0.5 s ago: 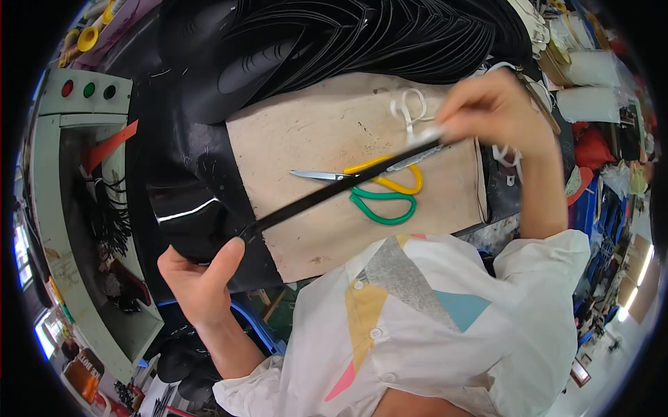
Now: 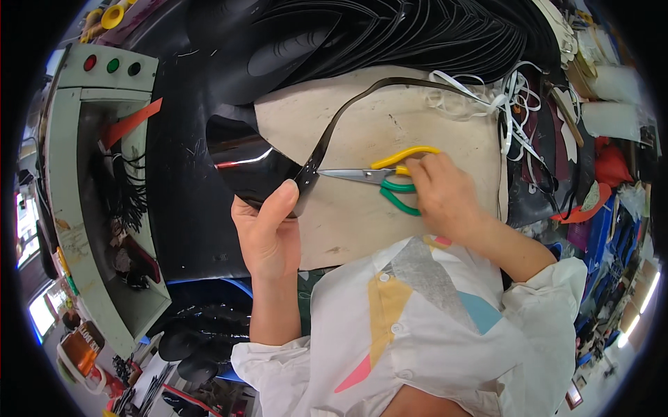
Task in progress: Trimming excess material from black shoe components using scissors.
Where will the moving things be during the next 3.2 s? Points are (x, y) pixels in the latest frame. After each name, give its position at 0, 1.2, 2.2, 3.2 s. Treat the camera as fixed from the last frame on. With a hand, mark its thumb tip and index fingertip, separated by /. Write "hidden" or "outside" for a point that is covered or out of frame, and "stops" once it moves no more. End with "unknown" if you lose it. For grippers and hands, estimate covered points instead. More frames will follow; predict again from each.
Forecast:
yellow and green handled scissors: (384, 176) (380, 193) stops
glossy black shoe upper: (250, 167) (119, 167) (170, 187) (170, 187)
glossy black shoe upper: hidden (258, 65) (294, 91) (281, 140)
long black trim strip: (350, 102) (340, 128) (388, 133) (367, 159)
left hand: (287, 188)/(274, 163) (189, 225)/(180, 212) (326, 115)/(334, 115) (305, 170)/(302, 204)
right hand: (419, 196)/(416, 169) (407, 212)/(408, 188) (393, 138)/(394, 127) (376, 175)/(388, 150)

